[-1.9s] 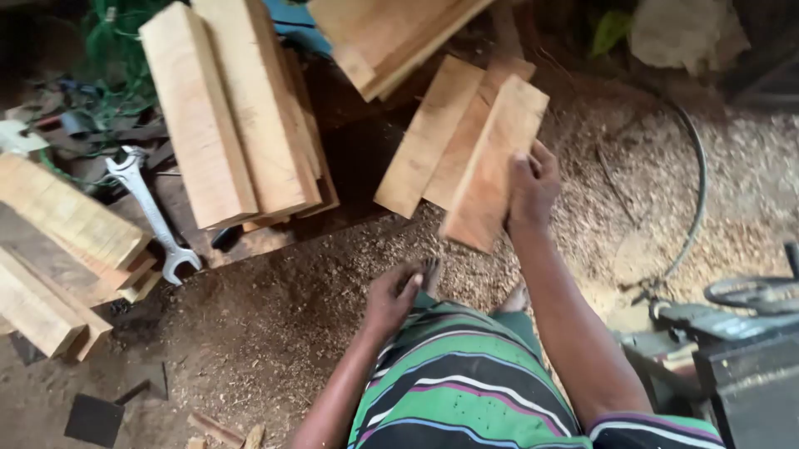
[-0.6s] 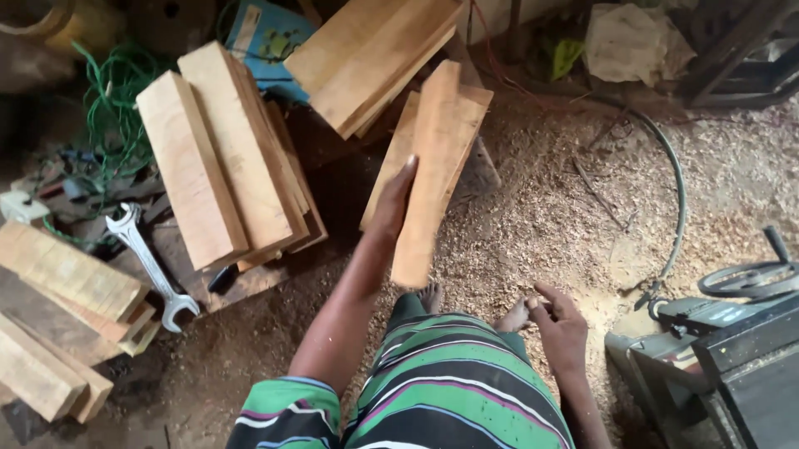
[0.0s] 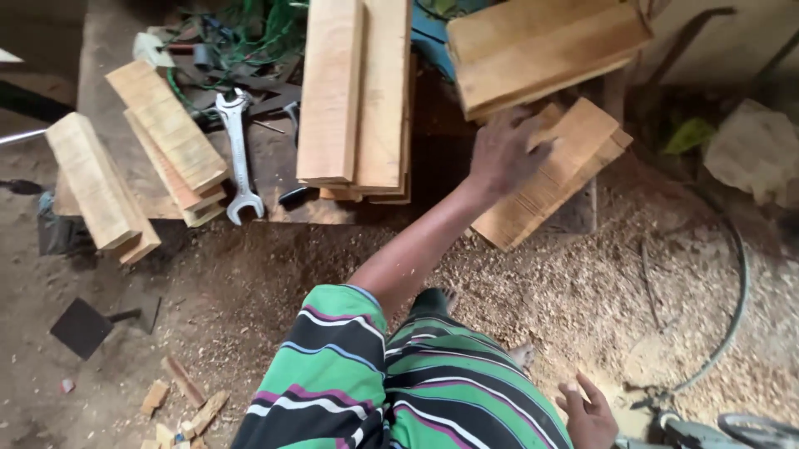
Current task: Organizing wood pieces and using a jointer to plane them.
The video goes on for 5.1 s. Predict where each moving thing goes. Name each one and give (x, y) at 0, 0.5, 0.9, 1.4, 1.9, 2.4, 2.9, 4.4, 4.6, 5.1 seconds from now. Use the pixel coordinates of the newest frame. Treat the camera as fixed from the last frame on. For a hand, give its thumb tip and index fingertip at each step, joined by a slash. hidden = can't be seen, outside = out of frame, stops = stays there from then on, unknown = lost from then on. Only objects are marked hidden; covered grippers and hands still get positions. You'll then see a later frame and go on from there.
thick pale wooden block: (331, 87) (333, 91) (405, 133) (535, 231) (486, 229) (507, 190) (490, 170) (377, 148) (338, 107) (343, 76)
pale wooden block: hidden hidden (329, 93) (329, 93) (329, 93) (329, 93) (335, 88) (333, 100) (337, 105) (341, 105)
left hand: (554, 146)/(544, 122) (359, 91)/(315, 36) (402, 133)/(410, 90) (533, 232)/(549, 194) (518, 295)/(469, 214) (352, 175)/(328, 127) (337, 192)/(315, 128) (311, 185)/(295, 146) (318, 186)/(300, 142) (340, 151)/(282, 75)
right hand: (570, 386)/(580, 374) (571, 369)/(579, 360) (558, 346)/(570, 327) (537, 350)/(559, 298) (477, 323)/(503, 291) (512, 269)/(516, 226) (492, 250)/(508, 202) (352, 232)/(400, 200) (317, 177)/(380, 138) (325, 178)/(385, 132)

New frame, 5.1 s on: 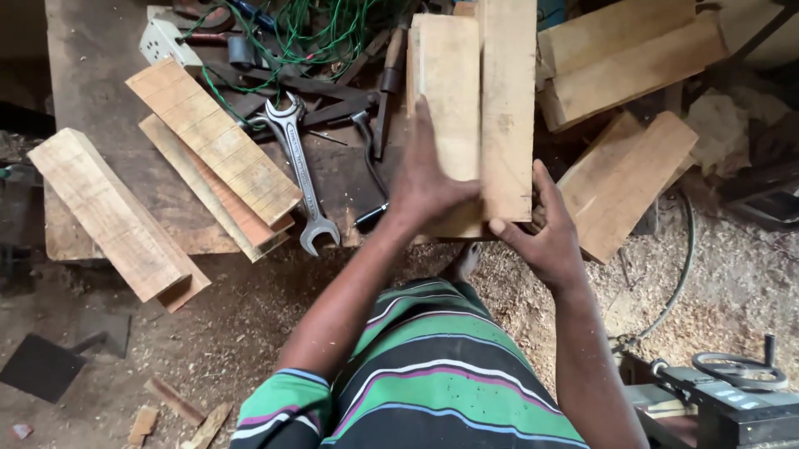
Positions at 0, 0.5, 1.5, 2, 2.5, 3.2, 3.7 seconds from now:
thick pale wooden block: (507, 110) (557, 115) (527, 114) stops
pale wooden block: (449, 125) (444, 122) (460, 118) (458, 100) stops
yellowish wooden block: (637, 69) (637, 69) (637, 69) (749, 87) (798, 126) (661, 136) (774, 258)
tan wooden block: (618, 31) (618, 31) (618, 31) (641, 15) (670, 5) (622, 102) (622, 102)
left hand: (488, 188)/(410, 99) (461, 168)/(415, 102) (513, 176)/(467, 95) (625, 18)/outside (684, 13)/outside (603, 172)/(663, 185) (609, 290)/(602, 244)
right hand: (494, 224)/(537, 167) (552, 207)/(578, 148) (564, 91)/(638, 74) (767, 105)/(743, 88) outside/(791, 141) (711, 153)/(657, 122) (773, 269)/outside

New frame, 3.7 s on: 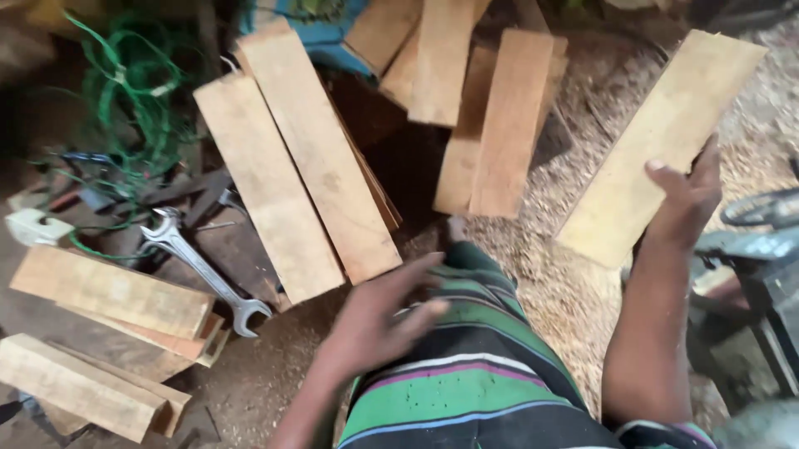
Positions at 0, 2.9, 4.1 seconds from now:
yellowish wooden block: (659, 150) (494, 224) hidden
left hand: (443, 307)/(436, 251) (474, 366)/(478, 353) (318, 436)/(313, 434)
right hand: (654, 169)/(695, 115) (620, 325)/(551, 317) outside

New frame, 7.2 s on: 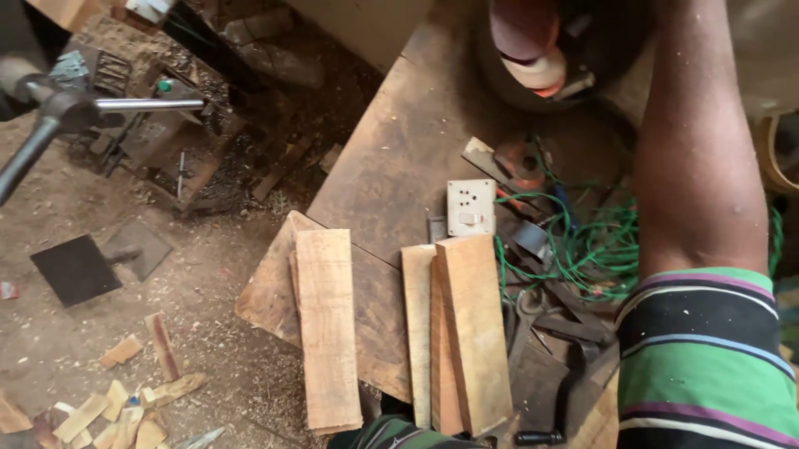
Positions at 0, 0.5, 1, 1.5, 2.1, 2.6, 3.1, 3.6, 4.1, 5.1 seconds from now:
blue tape measure: hidden hidden hidden outside outside outside outside outside (375, 426) (413, 404)
dark pencil: hidden hidden hidden hidden outside outside outside outside (370, 369) outside
wooden-handled chisel: (612, 310) (612, 310) (612, 310) (612, 310) (612, 310) (612, 310) (612, 310) (625, 304) (679, 372) outside

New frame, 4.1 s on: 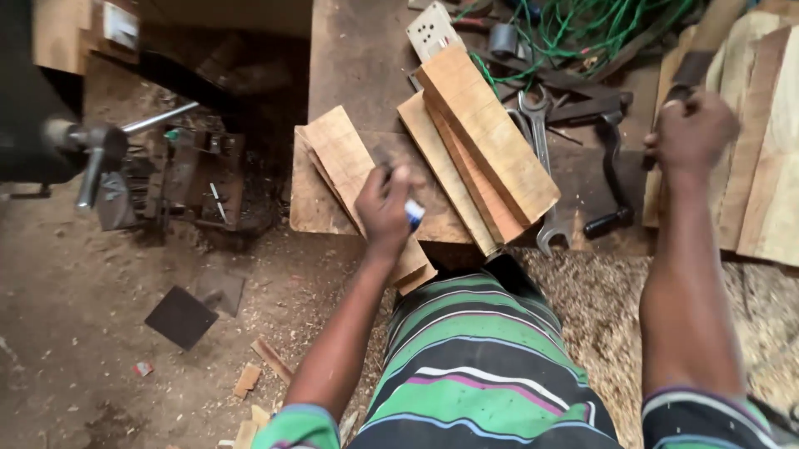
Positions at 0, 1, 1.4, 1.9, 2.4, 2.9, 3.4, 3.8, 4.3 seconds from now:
blue tape measure: (412, 215) (432, 182) stops
dark pencil: (385, 170) (610, 212) (623, 204) (596, 205) (606, 189) (623, 201) (602, 198) (667, 275) (600, 211)
wooden-handled chisel: (689, 77) outside (632, 315) (622, 317) (667, 324) (637, 321) (636, 315) (735, 293) (622, 325)
left hand: (405, 170)/(413, 167) (608, 221)/(621, 185) (639, 208)/(649, 180) (609, 208)/(637, 182) (611, 197)/(629, 172) (633, 206)/(656, 183) (618, 200)/(636, 173) (644, 256)/(679, 252) (617, 212)/(637, 189)
right hand: (680, 104)/(673, 107) outside (659, 323)/(653, 261) (654, 317)/(640, 254) (716, 341)/(704, 278) (672, 328)/(659, 261) (672, 328)/(656, 255) (756, 321)/(730, 287) (660, 332)/(636, 264)

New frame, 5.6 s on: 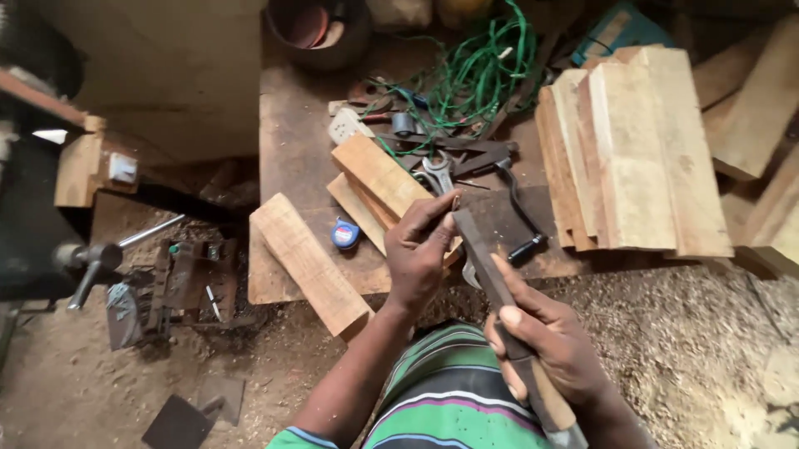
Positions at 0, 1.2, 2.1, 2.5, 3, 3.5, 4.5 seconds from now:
dark pencil: (439, 216) (425, 217) (430, 225) (443, 252) (435, 242) (427, 232) (434, 237)
wooden-handled chisel: (509, 324) (556, 308) (499, 326) (553, 314) (496, 336) (498, 341) (504, 342)
left hand: (454, 218)/(456, 193) (438, 234)/(446, 213) (443, 225)/(446, 200) (458, 248)/(467, 236) (445, 247)/(454, 239) (432, 235)/(440, 217) (442, 240)/(446, 217)
right hand: (511, 315)/(494, 260) (566, 294)/(550, 270) (499, 319)/(480, 266) (547, 290)/(531, 237) (507, 312)/(488, 264) (495, 327)/(479, 272) (506, 329)/(488, 270)

